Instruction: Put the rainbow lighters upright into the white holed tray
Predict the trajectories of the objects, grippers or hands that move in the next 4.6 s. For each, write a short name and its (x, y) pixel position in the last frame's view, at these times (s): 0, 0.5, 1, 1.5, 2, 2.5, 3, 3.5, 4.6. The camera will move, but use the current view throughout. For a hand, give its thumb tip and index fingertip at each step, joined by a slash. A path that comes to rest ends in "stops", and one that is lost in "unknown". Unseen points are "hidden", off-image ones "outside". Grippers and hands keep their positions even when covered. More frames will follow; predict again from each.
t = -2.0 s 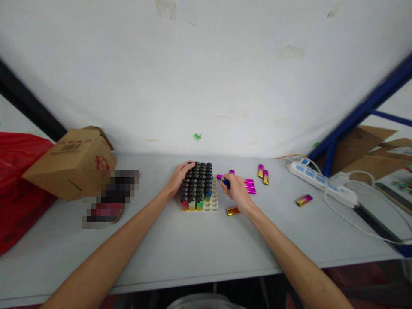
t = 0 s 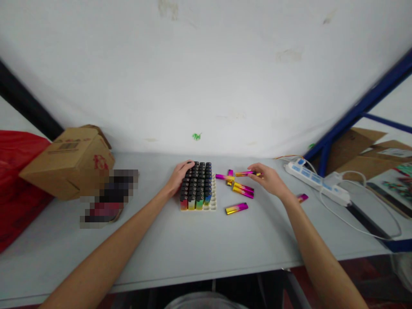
pink-gold rainbow lighter: (245, 173) (236, 168) (233, 175) (230, 169) (217, 168) stops
pink-gold rainbow lighter: (224, 177) (224, 177) (224, 177) (224, 177) (224, 177) (226, 175) (236, 165) (232, 170) (227, 173)
right hand: (248, 175)/(247, 171) (229, 162)/(229, 171) (223, 174)/(229, 184) (221, 168)/(223, 176) (213, 167)/(217, 172) (226, 178)/(227, 177) (234, 166)/(234, 167) (227, 164)/(229, 171) (225, 163)/(223, 177)

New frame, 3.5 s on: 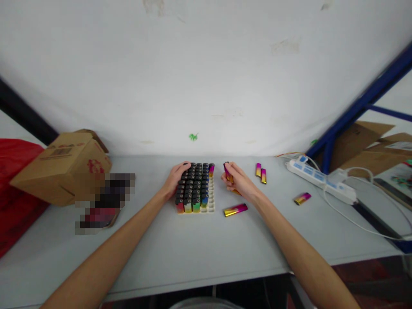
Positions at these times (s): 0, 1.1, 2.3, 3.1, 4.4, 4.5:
pink-gold rainbow lighter: (228, 172) (225, 174) (212, 171) stops
pink-gold rainbow lighter: (228, 180) (228, 180) (228, 180) (232, 170) (217, 176) (216, 176)
right hand: (225, 165)/(227, 172) (223, 164)/(221, 178) (220, 168)/(222, 169) (224, 165)/(230, 177) (217, 172)/(221, 180) (216, 173)/(220, 179)

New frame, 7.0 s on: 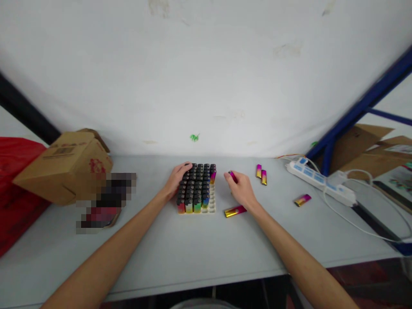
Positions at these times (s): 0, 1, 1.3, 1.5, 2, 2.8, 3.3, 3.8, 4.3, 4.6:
pink-gold rainbow lighter: (234, 178) (217, 180) (213, 180) stops
pink-gold rainbow lighter: (236, 211) (236, 211) (236, 211) (236, 211) (236, 210) (230, 179) (229, 185) (228, 184) (215, 183) (213, 183)
right hand: (225, 174)/(232, 185) (217, 178)/(217, 182) (214, 178)/(217, 180) (214, 180)/(216, 180) (242, 215)/(238, 210) (219, 176)/(231, 188) (219, 180)/(228, 192) (221, 181)/(224, 188) (213, 184)/(215, 187) (230, 185)/(233, 183)

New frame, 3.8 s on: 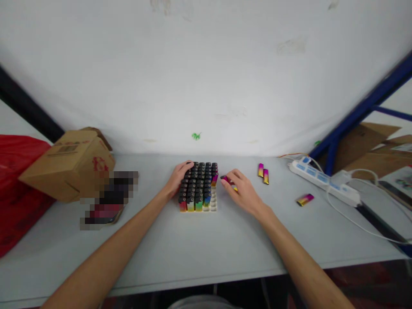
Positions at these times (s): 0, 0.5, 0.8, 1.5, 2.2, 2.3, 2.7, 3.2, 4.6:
pink-gold rainbow lighter: (241, 194) (241, 194) (241, 194) (244, 191) (235, 174) (236, 178) (236, 180) (232, 182) (214, 186)
pink-gold rainbow lighter: (230, 183) (216, 182) stops
right hand: (223, 180)/(225, 186) (215, 183)/(216, 186) (232, 184)/(234, 181) (241, 193)/(241, 190) (227, 170)/(232, 181) (226, 173)/(234, 186) (227, 175)/(235, 188) (225, 181)/(229, 189) (248, 164)/(248, 173)

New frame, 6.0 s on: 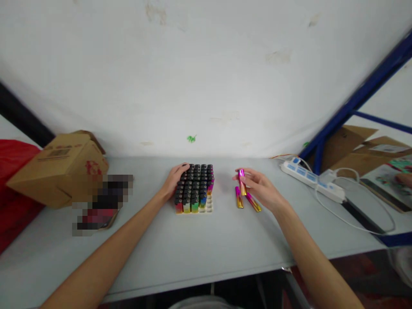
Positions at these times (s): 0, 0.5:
pink-gold rainbow lighter: (242, 181) (225, 182)
right hand: (241, 178)/(236, 173) (215, 178)/(225, 191)

